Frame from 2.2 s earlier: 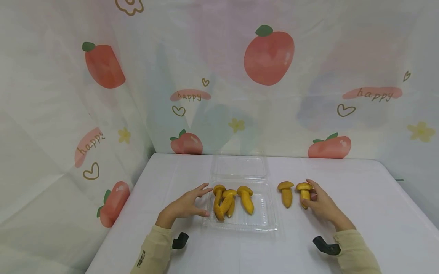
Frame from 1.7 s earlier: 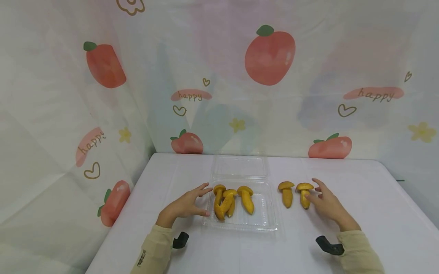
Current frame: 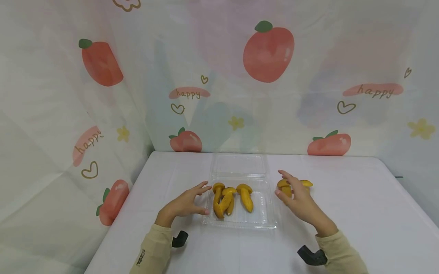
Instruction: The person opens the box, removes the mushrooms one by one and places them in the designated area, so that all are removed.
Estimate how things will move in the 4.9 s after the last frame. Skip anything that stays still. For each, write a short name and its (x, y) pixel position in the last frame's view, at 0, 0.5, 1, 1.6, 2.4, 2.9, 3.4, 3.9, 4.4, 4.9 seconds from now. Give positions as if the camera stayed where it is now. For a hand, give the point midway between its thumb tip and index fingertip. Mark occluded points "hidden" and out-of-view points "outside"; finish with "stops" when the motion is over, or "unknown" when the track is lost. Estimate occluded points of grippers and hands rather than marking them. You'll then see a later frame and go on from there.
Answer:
golden yellow mushroom: (246, 197) (246, 197) (246, 197) (246, 197) (246, 197) (250, 193) (254, 192) (259, 193) (269, 190) (278, 187)
right hand: (283, 181) (267, 188) (254, 196) (245, 202) (250, 203) (255, 194) (259, 193) (265, 192) (275, 189) (284, 184)

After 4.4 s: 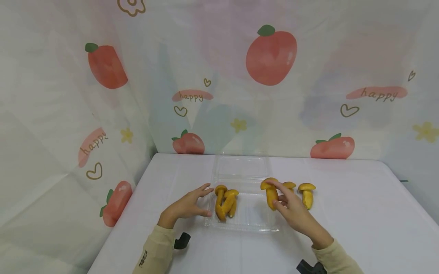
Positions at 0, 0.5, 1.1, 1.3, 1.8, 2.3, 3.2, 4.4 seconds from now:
golden yellow mushroom: (271, 193) (280, 189) (294, 186) (299, 184) (307, 184) (314, 185) (325, 190) (326, 197)
right hand: (278, 191) (286, 187) (300, 182) (304, 181) (312, 180) (319, 181) (332, 186) (333, 192)

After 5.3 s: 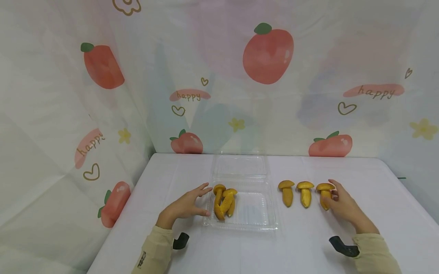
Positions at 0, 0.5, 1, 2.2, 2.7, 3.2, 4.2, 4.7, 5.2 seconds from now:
yellow mushroom with wide brownish cap: (224, 206) (224, 206) (224, 206) (224, 206) (224, 206) (224, 206) (223, 207) (225, 207) (234, 197)
right hand: (332, 187) (336, 183) (333, 179) (299, 182) (280, 187) (258, 194) (232, 203) (239, 205) (244, 194)

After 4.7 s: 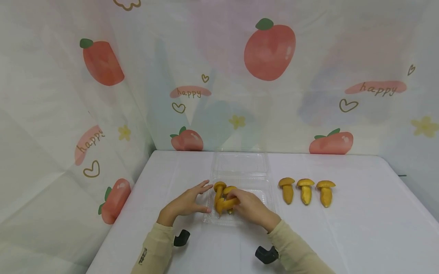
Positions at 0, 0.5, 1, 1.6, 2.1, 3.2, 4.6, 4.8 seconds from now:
yellow mushroom with wide brownish cap: (226, 204) (234, 195) (247, 188) (260, 187) (264, 189) (291, 188) (337, 187) (342, 189)
right hand: (239, 202) (244, 191) (252, 187) (263, 185) (273, 179) (297, 181) (341, 181) (345, 182)

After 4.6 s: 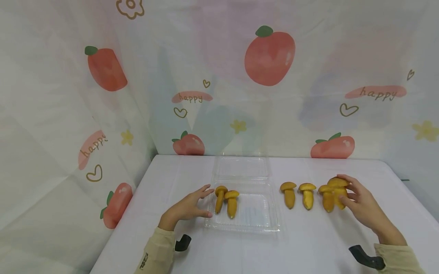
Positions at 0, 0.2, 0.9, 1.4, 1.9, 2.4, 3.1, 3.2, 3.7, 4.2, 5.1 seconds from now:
yellow mushroom with wide brownish cap: (339, 191) (344, 192) (354, 197) (350, 201) stops
right hand: (343, 185) (347, 186) (359, 189) (358, 193) (359, 193) (359, 193) (362, 190) (363, 190) (365, 186) (350, 182) (312, 189)

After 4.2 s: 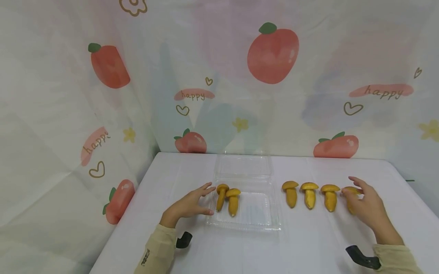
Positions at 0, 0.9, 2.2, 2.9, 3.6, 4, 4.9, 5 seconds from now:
small yellow mushroom: (233, 202) (233, 202) (233, 202) (233, 202) (233, 201) (234, 202) (244, 195) (245, 194)
right hand: (353, 182) (314, 188) (261, 195) (243, 200) (236, 209) (239, 209) (250, 190) (251, 190)

